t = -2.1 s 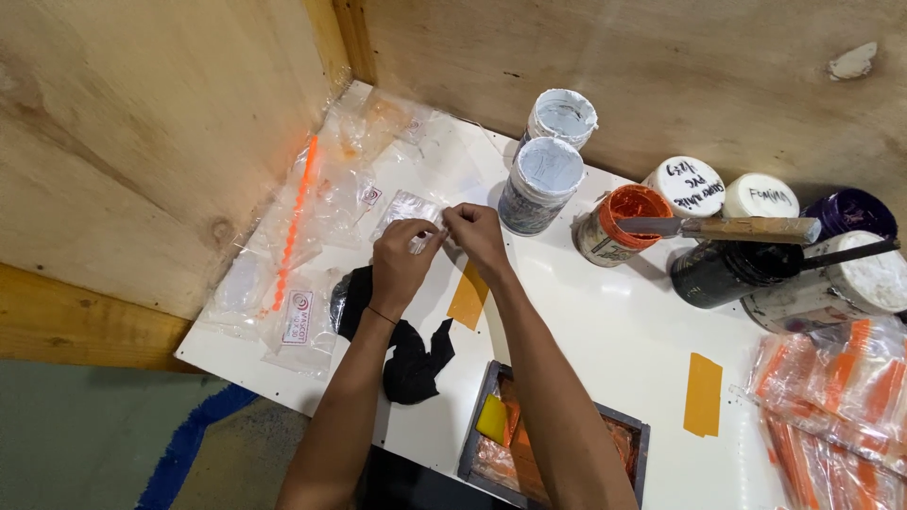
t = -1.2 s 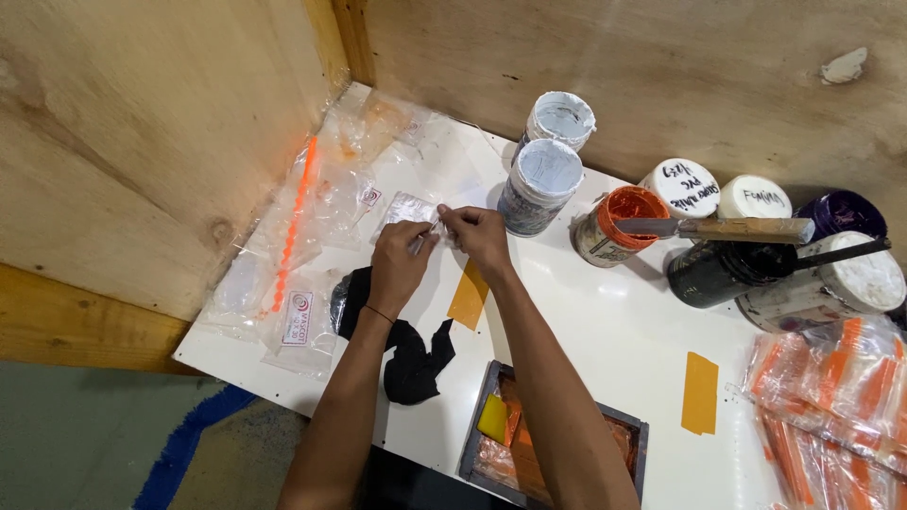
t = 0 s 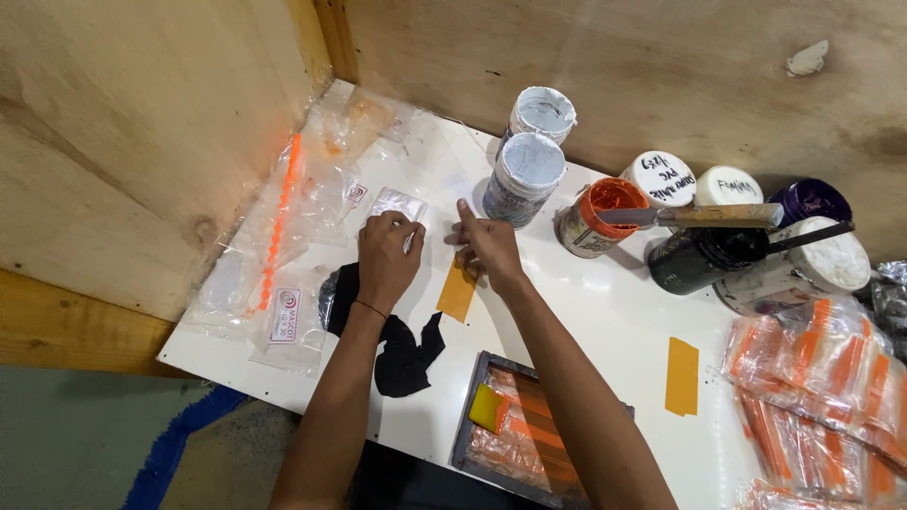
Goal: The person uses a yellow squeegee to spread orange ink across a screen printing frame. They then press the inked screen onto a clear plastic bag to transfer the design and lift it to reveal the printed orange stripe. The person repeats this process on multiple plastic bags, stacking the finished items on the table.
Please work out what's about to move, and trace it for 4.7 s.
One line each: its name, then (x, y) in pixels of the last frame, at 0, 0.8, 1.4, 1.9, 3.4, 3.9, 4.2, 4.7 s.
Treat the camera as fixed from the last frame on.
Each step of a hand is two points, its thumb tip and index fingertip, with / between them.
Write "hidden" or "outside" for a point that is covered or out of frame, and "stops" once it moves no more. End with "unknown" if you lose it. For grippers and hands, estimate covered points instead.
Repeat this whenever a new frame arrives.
long clear plastic bag: (437, 224) (448, 238) (559, 317) (575, 322) (573, 332) stops
left hand: (420, 228)/(419, 230) (410, 231)/(417, 231) (416, 233)/(423, 234) (478, 273)/(482, 268) (479, 297)/(484, 284) (482, 318)/(487, 287) (481, 325)/(486, 285) (477, 328)/(483, 281)
right hand: (457, 200)/(453, 231) (478, 261)/(478, 259) (631, 352)/(626, 340) (678, 342)/(686, 326) (667, 384)/(674, 348) stops

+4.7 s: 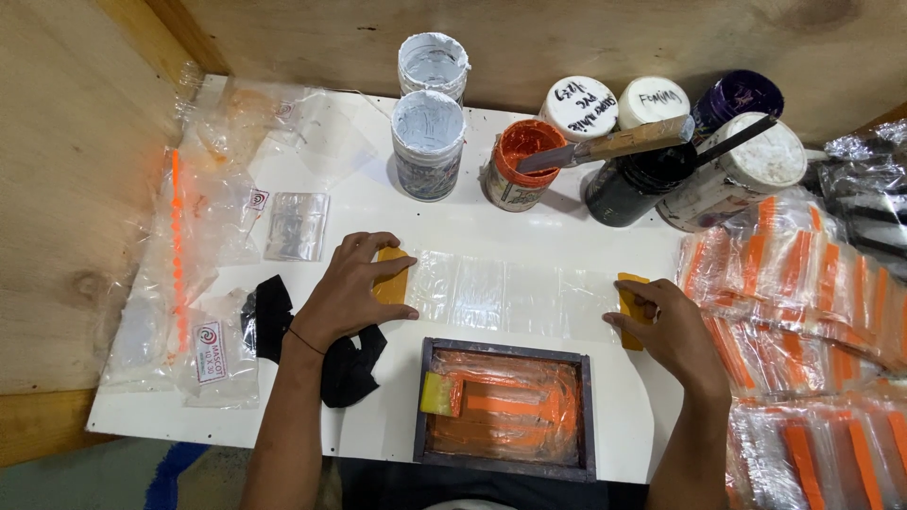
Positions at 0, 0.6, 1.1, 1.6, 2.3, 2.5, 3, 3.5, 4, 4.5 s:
long clear plastic bag: (513, 296) (486, 314) stops
screen printing frame: (506, 407) (506, 407) (510, 407) (459, 321) (439, 287) stops
yellow squeegee: (441, 394) (441, 394) (441, 394) (441, 256) (445, 230) stops
left hand: (415, 316)/(413, 265) (409, 278)/(405, 249) (396, 252)/(395, 238) (361, 228)/(367, 228) (394, 247)/(393, 229) (393, 246)/(392, 228) (392, 247)/(393, 231) (396, 253)/(391, 232) (393, 250)/(390, 231) (400, 255)/(388, 231)
right hand: (615, 322)/(620, 284) (570, 327)/(565, 297) (484, 358)/(476, 345) (489, 287)/(499, 274) (481, 266)/(498, 259) (479, 266)/(497, 258) (550, 270)/(549, 261) (603, 306)/(608, 288) (602, 293)/(609, 276) (510, 284)/(508, 267)

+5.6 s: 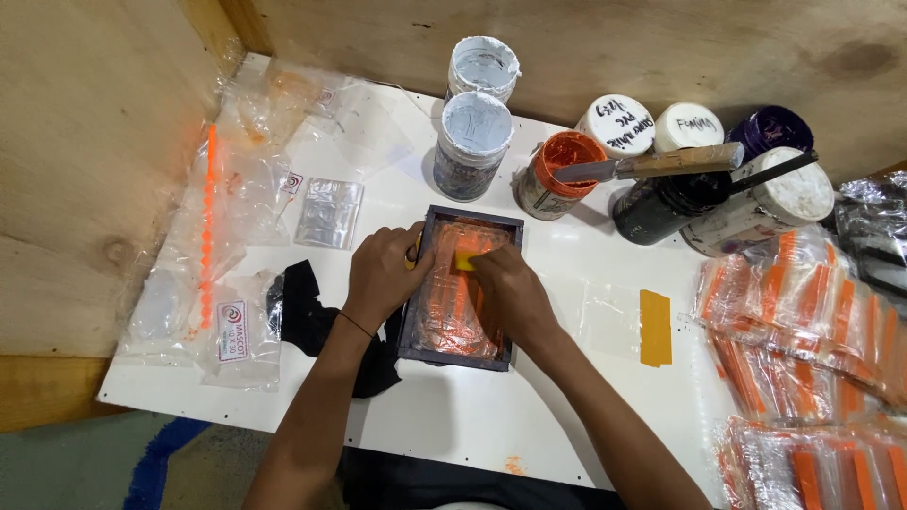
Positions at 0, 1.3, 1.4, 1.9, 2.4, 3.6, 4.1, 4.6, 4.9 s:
screen printing frame: (463, 288) (462, 288) (461, 288) (463, 288) (465, 285) (465, 285) (464, 285) (471, 287) (483, 294)
yellow squeegee: (465, 259) (476, 225) (478, 222) (484, 218) (484, 218) (484, 218) (484, 218) (484, 218) (508, 227)
left hand: (435, 249)/(421, 227) (431, 246)/(420, 226) (431, 248)/(421, 227) (431, 254)/(421, 237) (429, 245)/(417, 269) (428, 249)/(421, 230) (424, 250)/(419, 231) (432, 252)/(425, 231) (444, 262)/(440, 235)
right hand: (474, 271)/(469, 267) (489, 226)/(487, 211) (493, 225)/(495, 206) (580, 287)/(579, 268) (564, 295)/(566, 273) (563, 293)/(565, 273) (563, 293)/(565, 273) (571, 291)/(573, 269) (563, 294)/(567, 263)

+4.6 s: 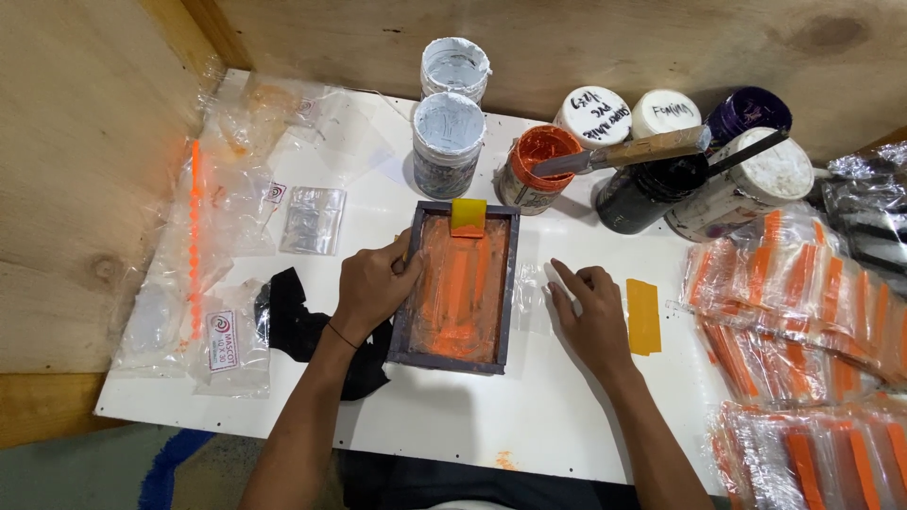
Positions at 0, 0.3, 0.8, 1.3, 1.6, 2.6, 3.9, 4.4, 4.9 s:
screen printing frame: (456, 286) (469, 292) (510, 304) (578, 295) (572, 294) (504, 289) stops
yellow squeegee: (468, 217) (485, 224) (517, 232) (596, 232) (590, 229) (513, 226) (509, 227) (504, 227) (500, 271)
left hand: (415, 254)/(409, 233) (428, 263)/(423, 236) (437, 258)/(436, 236) (425, 286)/(429, 270) (426, 284)/(425, 267) (423, 273)/(425, 258) (465, 329)/(462, 250) (462, 333)/(463, 265) (461, 334)/(466, 265)
right hand: (556, 285)/(557, 263) (546, 288)/(550, 256) (558, 301)/(571, 263) (627, 304)/(641, 272) (620, 300)/(634, 272) (548, 288)/(560, 264) (526, 234)/(523, 215) (518, 228)/(517, 218) (507, 283)/(502, 274)

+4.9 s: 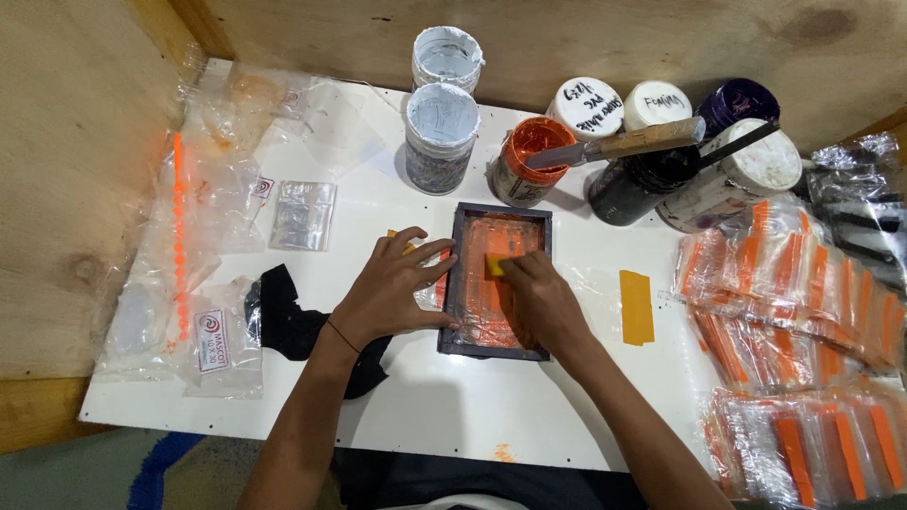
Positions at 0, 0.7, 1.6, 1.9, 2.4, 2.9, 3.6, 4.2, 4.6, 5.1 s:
yellow squeegee: (495, 265) (505, 309) (503, 317) (477, 330) (498, 234) (484, 304) (504, 234) (490, 333) (503, 233) (495, 284)
right hand: (502, 276)/(497, 268) (511, 324)/(504, 310) (517, 333)/(506, 321) (480, 346)/(477, 322) (506, 237)/(500, 232) (497, 314)/(483, 306) (518, 237)/(508, 231) (508, 340)/(494, 333) (515, 237)/(503, 230) (508, 294)/(497, 285)

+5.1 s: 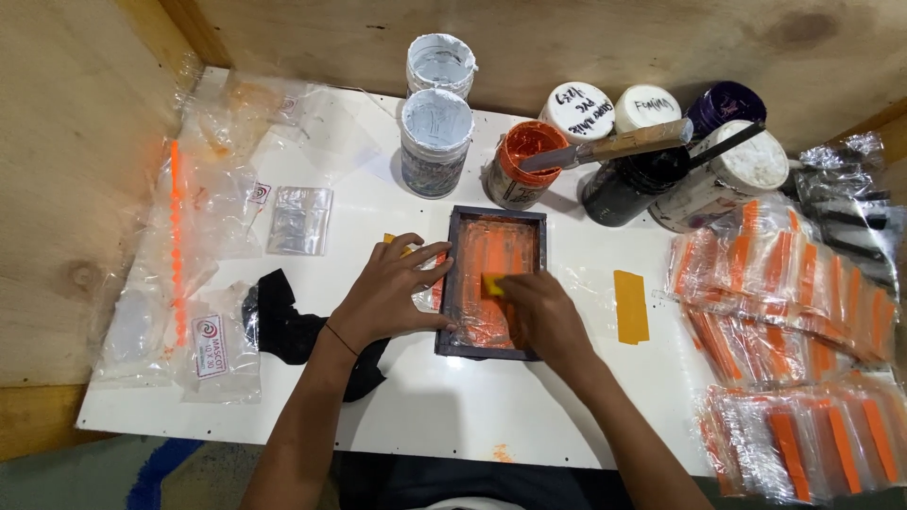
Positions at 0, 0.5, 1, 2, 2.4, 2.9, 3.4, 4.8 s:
yellow squeegee: (492, 285) (497, 296) (499, 225) (506, 218) stops
left hand: (452, 328)/(456, 263) (455, 329)/(456, 263) (454, 329)/(456, 262) (427, 272)/(434, 249) stops
right hand: (505, 295)/(493, 286) (507, 304)/(493, 298) (505, 220)/(513, 215) (536, 261)/(545, 241) stops

